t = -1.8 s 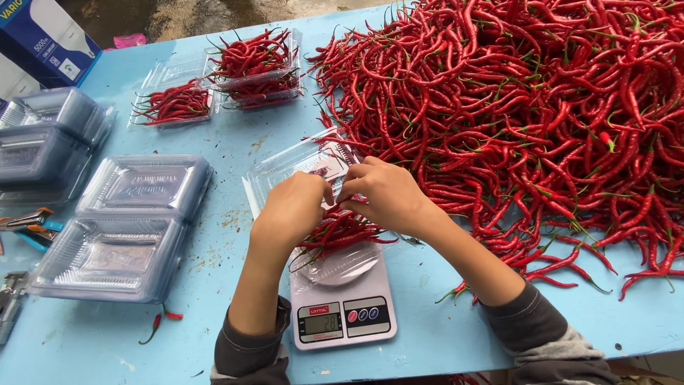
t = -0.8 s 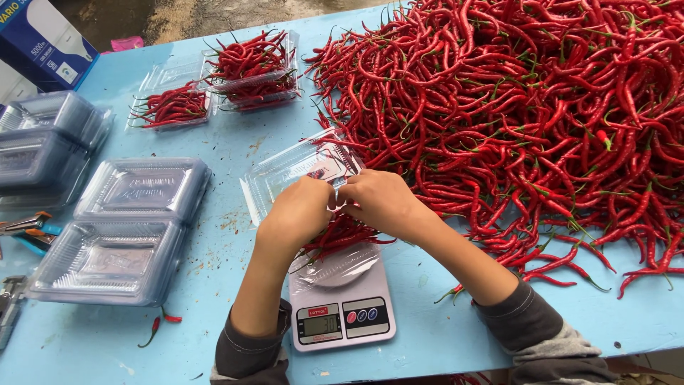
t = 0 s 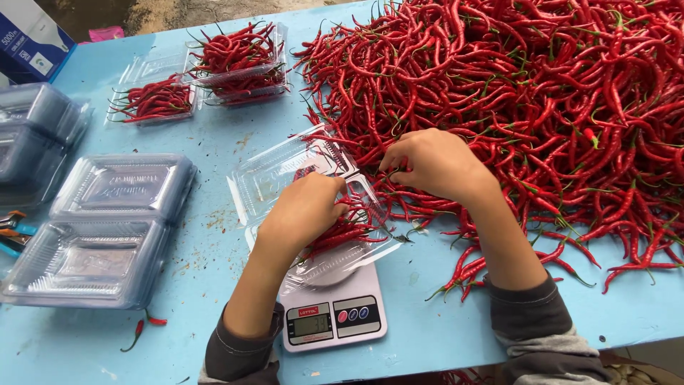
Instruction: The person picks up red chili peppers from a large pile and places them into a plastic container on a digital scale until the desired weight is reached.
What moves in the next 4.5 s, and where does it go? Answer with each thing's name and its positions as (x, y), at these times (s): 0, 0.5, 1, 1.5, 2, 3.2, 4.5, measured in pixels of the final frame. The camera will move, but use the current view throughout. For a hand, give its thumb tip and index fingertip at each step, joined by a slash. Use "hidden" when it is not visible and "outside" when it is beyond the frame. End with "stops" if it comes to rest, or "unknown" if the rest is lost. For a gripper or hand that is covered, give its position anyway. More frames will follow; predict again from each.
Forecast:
red chili pepper: hidden (377, 179) (381, 173) (379, 152) (368, 156) (331, 204) (330, 207)
left hand: (341, 209)/(342, 197) (351, 205)/(354, 192) (364, 202)/(380, 195) (367, 177)/(382, 170) (354, 174)/(367, 175) (309, 213)/(314, 203) (315, 214)/(313, 212)
right hand: (395, 178)/(389, 165) (382, 193)/(379, 180) (389, 178)/(389, 167) (381, 152)/(387, 145) (378, 151)/(377, 141) (350, 209)/(345, 201) (344, 208)/(341, 204)

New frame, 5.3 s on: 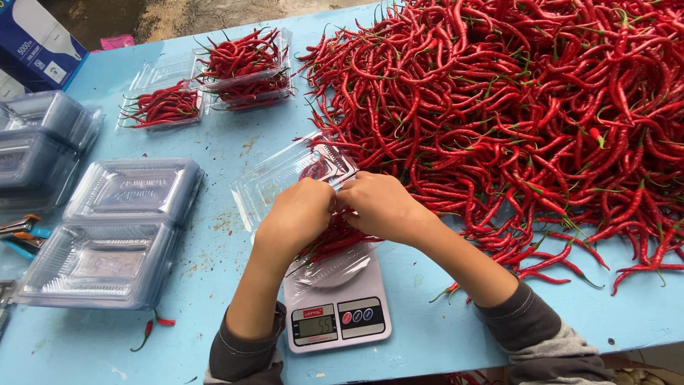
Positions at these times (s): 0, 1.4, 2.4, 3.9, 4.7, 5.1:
red chili pepper: hidden hidden hidden (366, 198) (327, 207) (333, 216)
left hand: (326, 221)/(321, 216) (357, 189)/(354, 178) (405, 120)/(400, 122) (344, 210)/(350, 214) (309, 220)/(308, 220) (314, 218)/(316, 218)
right hand: (346, 217)/(348, 210) (382, 159)/(382, 151) (426, 116)/(425, 119) (371, 215)/(371, 207) (333, 219)/(335, 212) (340, 219)/(342, 214)

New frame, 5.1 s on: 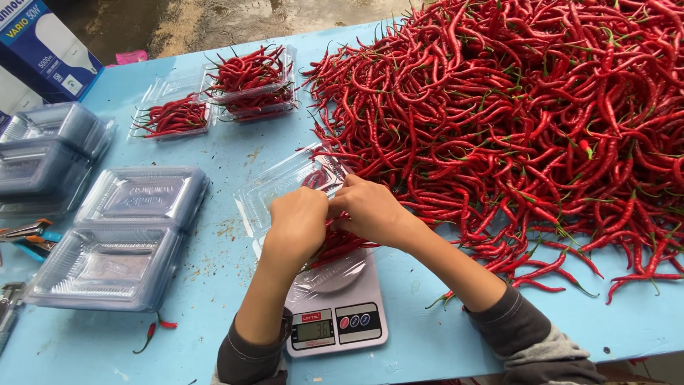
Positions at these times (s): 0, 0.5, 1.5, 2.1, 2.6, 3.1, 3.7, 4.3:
red chili pepper: hidden hidden hidden (411, 132) (412, 139) (406, 146) (410, 144) (366, 166)
left hand: (313, 224)/(314, 223) (341, 214)/(334, 209) (402, 128)/(405, 130) (392, 127)/(401, 137) (398, 138)/(404, 146) (396, 152)/(398, 150) (386, 151)/(395, 151) (353, 172)/(351, 171)
right hand: (337, 225)/(339, 220) (392, 154)/(390, 149) (410, 145)/(415, 144) (420, 135)/(422, 131) (409, 140)/(403, 128) (404, 145)/(402, 138) (401, 144)/(402, 142) (378, 171)/(384, 161)

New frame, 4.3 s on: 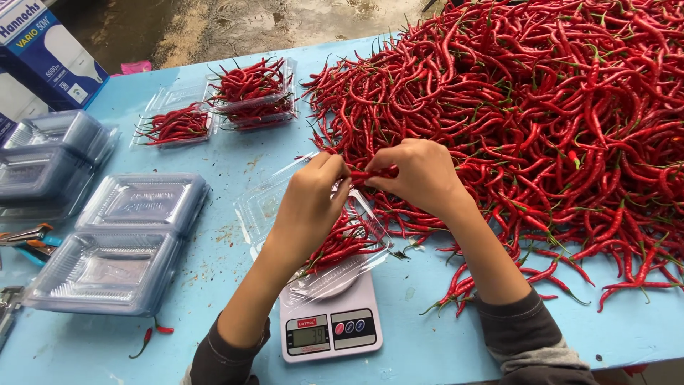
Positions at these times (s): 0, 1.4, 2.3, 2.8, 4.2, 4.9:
red chili pepper: (360, 174) (322, 224) (335, 222) (341, 229) (348, 229) hidden
left hand: (347, 180)/(346, 179) (295, 264)/(294, 258) (324, 254)/(322, 251) (324, 252)/(324, 255) (338, 249)/(333, 239) (386, 148)/(395, 147)
right hand: (372, 179)/(378, 170) (341, 255)/(339, 243) (354, 248)/(350, 245) (362, 249)/(359, 246) (365, 239)/(359, 233) (408, 161)/(416, 161)

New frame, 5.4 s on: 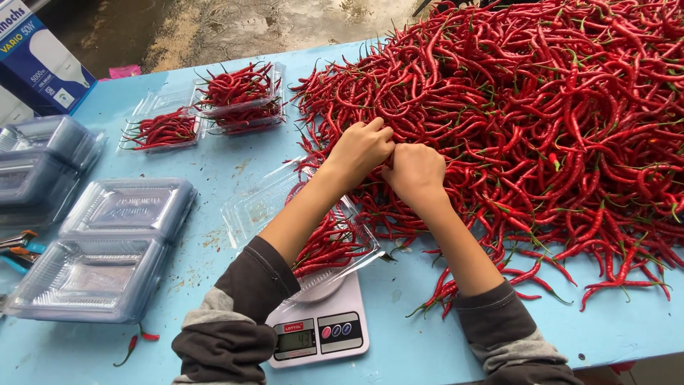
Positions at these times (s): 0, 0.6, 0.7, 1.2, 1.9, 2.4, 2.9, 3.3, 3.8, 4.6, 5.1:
red chili pepper: hidden (389, 156) (381, 163) (342, 199) (304, 217) (303, 222) (307, 222) (309, 221) (310, 220) hidden hidden
left hand: (383, 144)/(385, 148) (378, 140)/(376, 147) (369, 147)/(368, 154) (315, 215)/(317, 210) (280, 234)/(281, 228) (285, 235)/(280, 227) (284, 229)/(284, 230) (286, 228)/(287, 232) (286, 225)/(287, 231) (318, 215)/(320, 207) (420, 172)/(429, 172)
right hand: (388, 169)/(402, 163) (381, 167)/(395, 162) (380, 173)/(390, 165) (358, 205)/(357, 194) (323, 219)/(323, 209) (317, 220)/(317, 209) (322, 219)/(318, 212) (324, 218)/(320, 212) (327, 216)/(324, 207) (350, 208)/(350, 198) (455, 172)/(450, 162)

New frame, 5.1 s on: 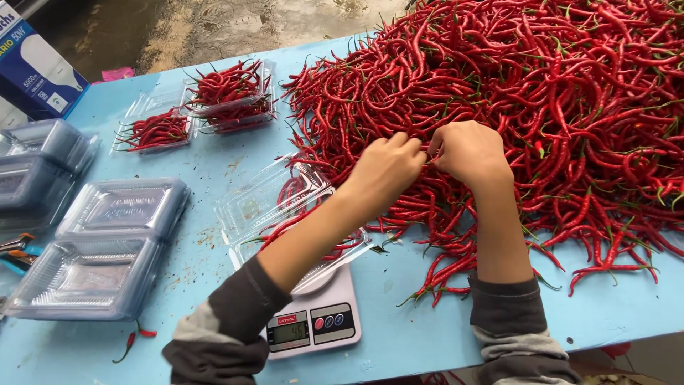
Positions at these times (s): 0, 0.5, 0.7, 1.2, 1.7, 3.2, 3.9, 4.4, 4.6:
left hand: (405, 163)/(414, 163) (414, 168)/(423, 166) (410, 168)/(419, 168) (409, 176)/(416, 177) (393, 175)/(398, 181) (433, 182)/(420, 183) (413, 187)/(416, 172) (404, 186)/(406, 174) (390, 187)/(388, 177)
right hand: (441, 163)/(437, 153) (441, 160)/(433, 156) (441, 165)/(433, 160) (438, 174)/(429, 166) (420, 183)/(416, 173) (443, 181)/(435, 170) (439, 186)/(438, 178) (434, 188)/(432, 181) (423, 184)/(424, 178)

